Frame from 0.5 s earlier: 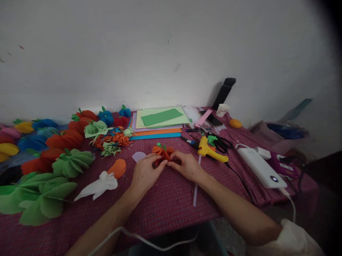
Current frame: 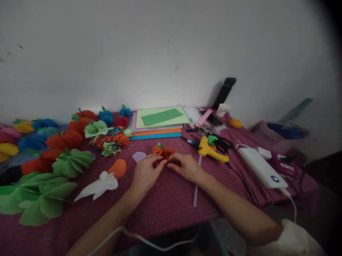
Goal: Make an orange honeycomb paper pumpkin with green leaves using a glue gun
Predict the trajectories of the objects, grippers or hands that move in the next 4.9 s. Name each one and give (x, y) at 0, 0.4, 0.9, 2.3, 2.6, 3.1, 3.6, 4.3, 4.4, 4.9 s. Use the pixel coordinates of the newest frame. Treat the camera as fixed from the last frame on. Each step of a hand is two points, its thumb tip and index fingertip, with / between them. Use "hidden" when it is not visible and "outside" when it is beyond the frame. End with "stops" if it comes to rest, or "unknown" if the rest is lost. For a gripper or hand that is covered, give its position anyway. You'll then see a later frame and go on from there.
right hand: (169, 165)/(167, 162) (170, 163)/(169, 161) (169, 163)/(169, 161) (174, 159)/(171, 159) (174, 159)/(171, 159) (174, 158)/(171, 159) (175, 158)/(173, 154) (172, 159)/(170, 159) stops

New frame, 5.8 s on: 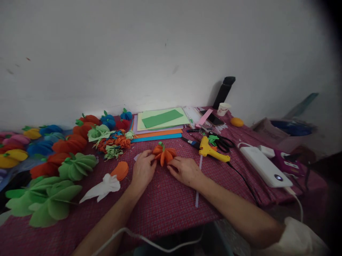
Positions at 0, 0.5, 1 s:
right hand: (169, 167)/(168, 167) (170, 171)/(163, 169) (174, 159)/(171, 157)

